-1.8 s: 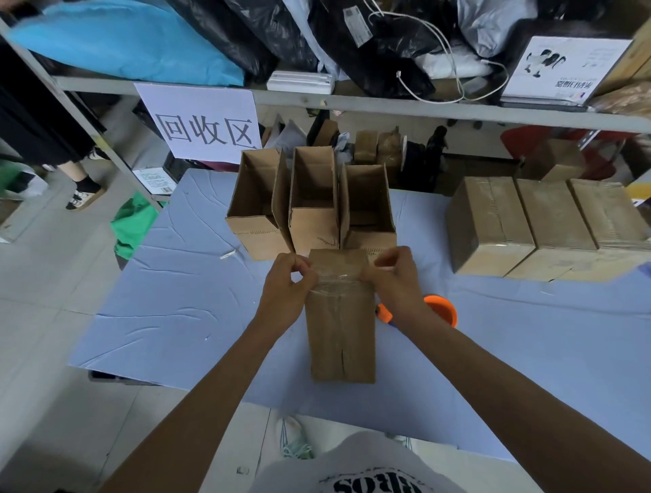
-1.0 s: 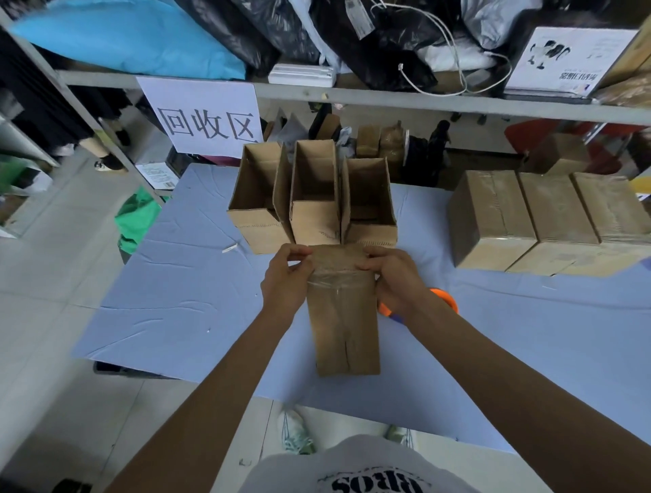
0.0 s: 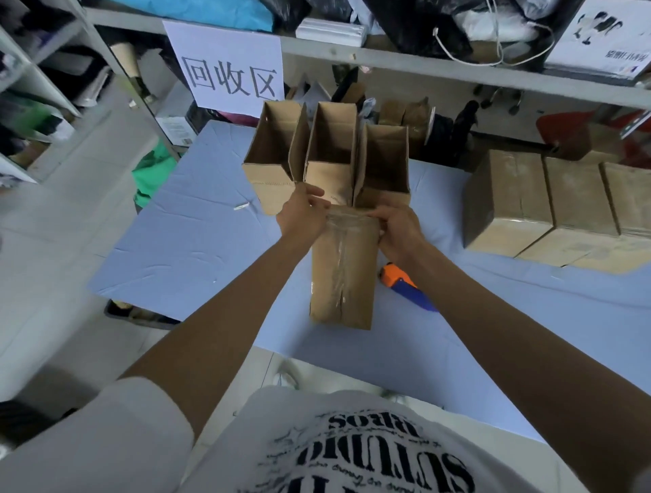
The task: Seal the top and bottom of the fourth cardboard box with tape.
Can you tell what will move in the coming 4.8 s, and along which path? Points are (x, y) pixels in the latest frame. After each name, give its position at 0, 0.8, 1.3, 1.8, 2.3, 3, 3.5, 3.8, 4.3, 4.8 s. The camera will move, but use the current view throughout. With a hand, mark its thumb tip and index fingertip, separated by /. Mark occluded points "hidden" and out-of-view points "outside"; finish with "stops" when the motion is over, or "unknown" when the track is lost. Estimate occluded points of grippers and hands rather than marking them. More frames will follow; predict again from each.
taped brown cardboard box: (345, 268) (344, 245) (333, 246) (349, 247) (327, 249) (312, 274) (318, 296) stops
orange and blue tape dispenser: (411, 288) (411, 288) (411, 288) (411, 288) (411, 288) (411, 288) (411, 288) (425, 273) (420, 241) (424, 240)
left hand: (312, 198)/(320, 191) (376, 237)/(342, 191) unknown
right hand: (369, 213)/(368, 200) (375, 182)/(383, 188) (355, 214)/(363, 216) (362, 230)/(378, 209) (364, 236)/(370, 243) (325, 277)/(342, 254) (382, 287)/(389, 275) (408, 306)/(430, 285) (423, 276)/(418, 266) (410, 271)/(416, 255)

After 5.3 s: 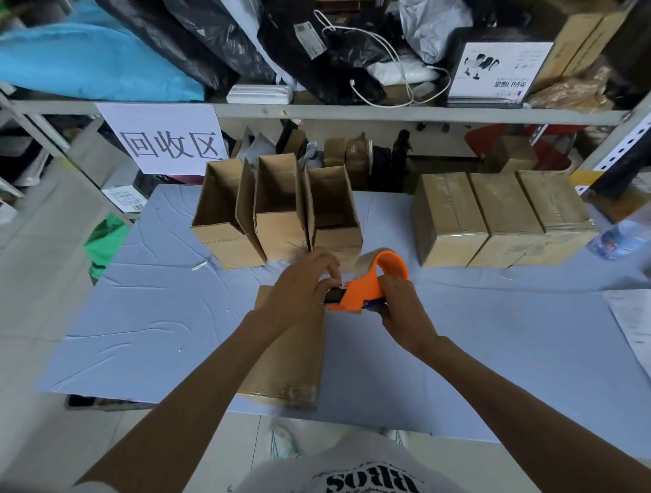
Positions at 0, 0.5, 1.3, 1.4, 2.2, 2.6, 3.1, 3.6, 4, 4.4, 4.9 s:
taped brown cardboard box: (284, 349) (284, 349) (284, 349) (284, 349) (284, 349) (284, 349) (284, 349) (284, 349) (284, 349) (287, 343) (309, 350)
orange and blue tape dispenser: (370, 284) (357, 290) (371, 286) (373, 282) (390, 280) (384, 280) (384, 283) (382, 284) (382, 285) (383, 283) (369, 284)
left hand: (335, 277)/(335, 279) (322, 273)/(320, 268) (300, 281)/(311, 280) (297, 278)/(309, 277) (311, 273)/(310, 268) (306, 274)/(304, 271) (310, 280)/(306, 276) (305, 281)/(304, 276) (305, 283)/(284, 254) (326, 310)/(291, 283) (328, 301)/(301, 296)
right hand: (373, 301)/(376, 294) (355, 317)/(364, 275) (362, 305)/(369, 279) (369, 304)/(373, 273) (384, 302)/(393, 273) (377, 300)/(385, 270) (378, 303)/(385, 273) (377, 303)/(384, 274) (376, 305)/(384, 276) (375, 303)/(380, 269) (357, 300)/(362, 268)

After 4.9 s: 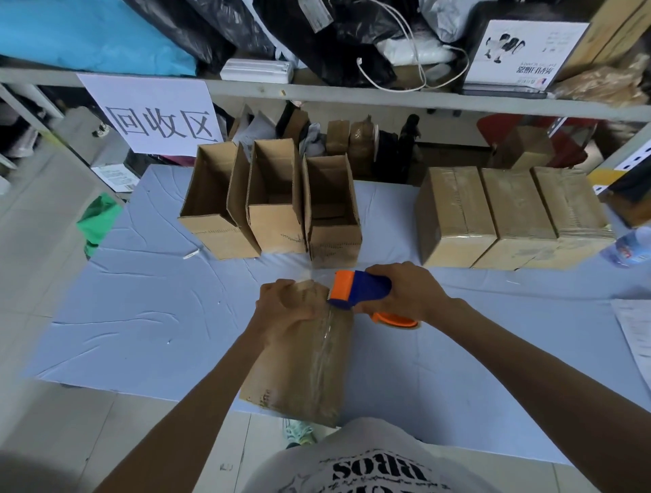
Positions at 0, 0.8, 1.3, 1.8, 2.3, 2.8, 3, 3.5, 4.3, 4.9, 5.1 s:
taped brown cardboard box: (301, 351) (256, 340) (263, 338) (261, 341) (259, 342) (266, 340) (287, 328) (307, 308) (294, 329) stops
orange and blue tape dispenser: (366, 292) (314, 282) (364, 307) (338, 302) (371, 288) (384, 300) (376, 295) (394, 306) stops
left hand: (322, 305)/(295, 293) (301, 322)/(268, 270) (301, 322)/(271, 270) (301, 315)/(267, 275) (299, 313)/(256, 278) (306, 314)/(263, 275) (319, 298)/(267, 261) (312, 287)/(269, 260) (286, 293)/(261, 272) (263, 294)/(263, 287) (258, 291)/(259, 291)
right hand: (353, 305)/(360, 270) (296, 289)/(312, 263) (351, 322)/(366, 301) (325, 313)/(341, 290) (364, 301)/(364, 271) (387, 334)/(377, 293) (364, 301)/(370, 286) (328, 278)/(334, 271) (319, 306)/(326, 286) (309, 303)/(315, 291) (309, 298)/(315, 288)

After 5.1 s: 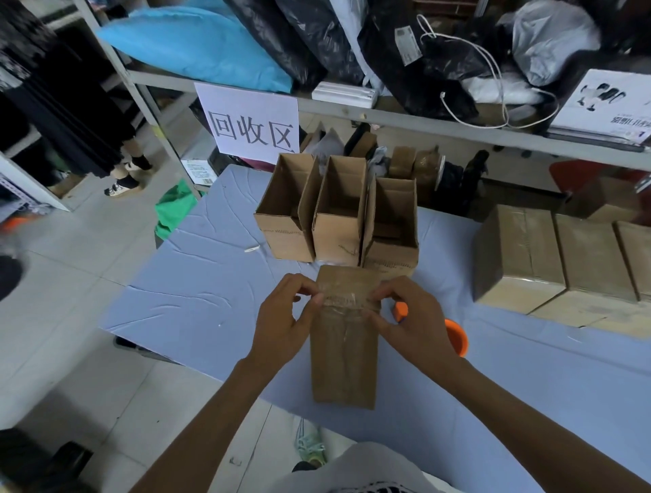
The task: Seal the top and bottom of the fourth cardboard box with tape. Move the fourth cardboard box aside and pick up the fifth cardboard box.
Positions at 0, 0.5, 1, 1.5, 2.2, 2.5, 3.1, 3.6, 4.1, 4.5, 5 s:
taped brown cardboard box: (345, 336) (347, 335) (348, 334) (350, 335) (350, 334) (349, 335) (351, 340) (398, 315) (495, 323) (491, 263) (475, 233)
left hand: (321, 292)/(320, 292) (314, 291)/(314, 296) (313, 285)/(315, 294) (327, 280)/(318, 263) (328, 276)/(322, 269) (320, 283)/(324, 275) (362, 354)/(320, 316) (388, 343)/(365, 285) (481, 331)/(462, 288) (493, 259)/(462, 231) (465, 237)/(452, 211)
right hand: (367, 308)/(373, 299) (368, 292)/(369, 300) (366, 285)/(373, 282) (372, 283)/(376, 277) (344, 285)/(363, 285) (360, 296)/(358, 288) (360, 363)/(377, 320) (417, 325)/(436, 302) (520, 333)/(547, 315) (519, 259)/(532, 248) (491, 236)/(508, 218)

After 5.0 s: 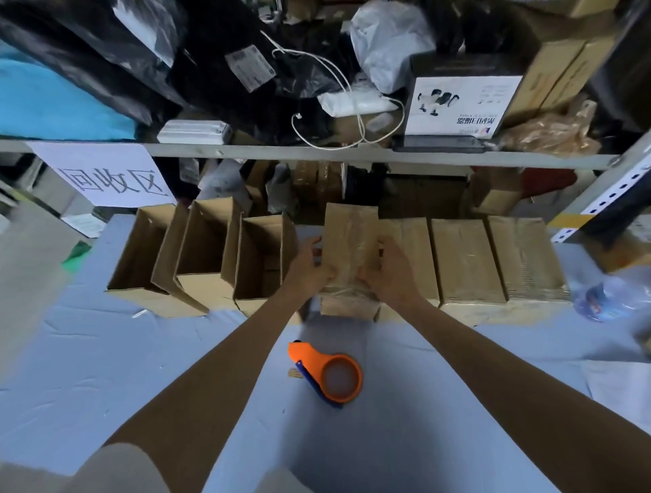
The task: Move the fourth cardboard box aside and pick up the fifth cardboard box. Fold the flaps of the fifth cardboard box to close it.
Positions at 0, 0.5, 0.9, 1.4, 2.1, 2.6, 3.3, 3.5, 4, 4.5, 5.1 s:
taped brown cardboard box: (350, 260) (352, 264) (351, 266) (348, 273) stops
brown cardboard box with flaps: (264, 262) (264, 262) (268, 267) (262, 288) (171, 369) (184, 390) (181, 381) (180, 382) (177, 384) (187, 379) (185, 384)
left hand: (334, 272)/(321, 243) (341, 278)/(327, 250) (287, 250)/(265, 229) (270, 287)/(266, 275) (117, 348)/(104, 322) (132, 373)/(126, 360) (146, 361)/(139, 341) (141, 353)/(140, 339) (141, 397)/(144, 359) (150, 369)/(148, 367) (152, 373)/(142, 359)
right hand: (358, 267)/(375, 241) (356, 272)/(375, 250) (355, 274)/(367, 260) (349, 279)/(357, 263) (238, 349)/(236, 341) (220, 370)/(246, 367) (229, 365)/(236, 352) (219, 359)/(229, 343) (215, 378)/(222, 361) (223, 372)/(237, 358) (228, 369)/(235, 357)

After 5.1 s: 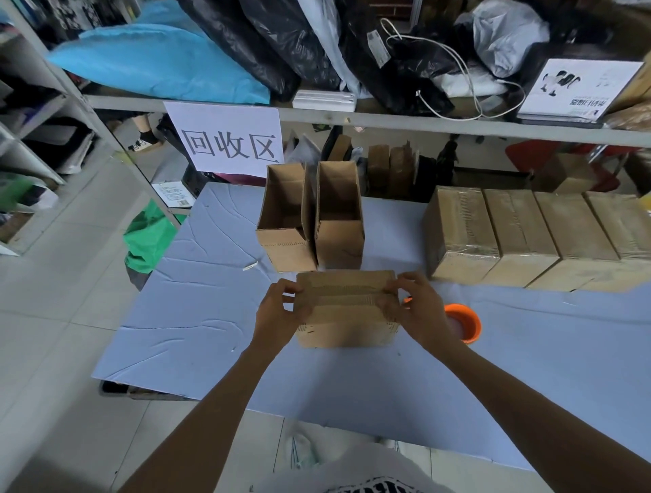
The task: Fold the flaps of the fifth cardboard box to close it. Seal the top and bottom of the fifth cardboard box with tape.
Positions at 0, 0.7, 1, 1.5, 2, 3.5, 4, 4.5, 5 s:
orange and blue tape dispenser: (457, 322) (457, 322) (457, 322) (441, 318) (459, 263) (394, 273) (391, 273) (384, 286) (389, 297)
brown cardboard box with flaps: (347, 308) (350, 310) (353, 309) (353, 306) (377, 310) (393, 320) stops
left hand: (309, 300)/(301, 287) (316, 291)/(302, 291) (318, 291)/(304, 286) (318, 290)/(305, 287) (344, 287)/(330, 290) (355, 268)/(357, 269) (351, 264)/(351, 268) (341, 276)/(344, 280) (343, 292)/(349, 300)
right hand: (382, 299)/(384, 291) (391, 300)/(396, 297) (425, 297)/(428, 296) (433, 336)/(444, 331) (449, 292)/(466, 271) (400, 296)/(399, 262) (395, 295)/(396, 260) (382, 306)/(382, 268) (382, 315)/(386, 276)

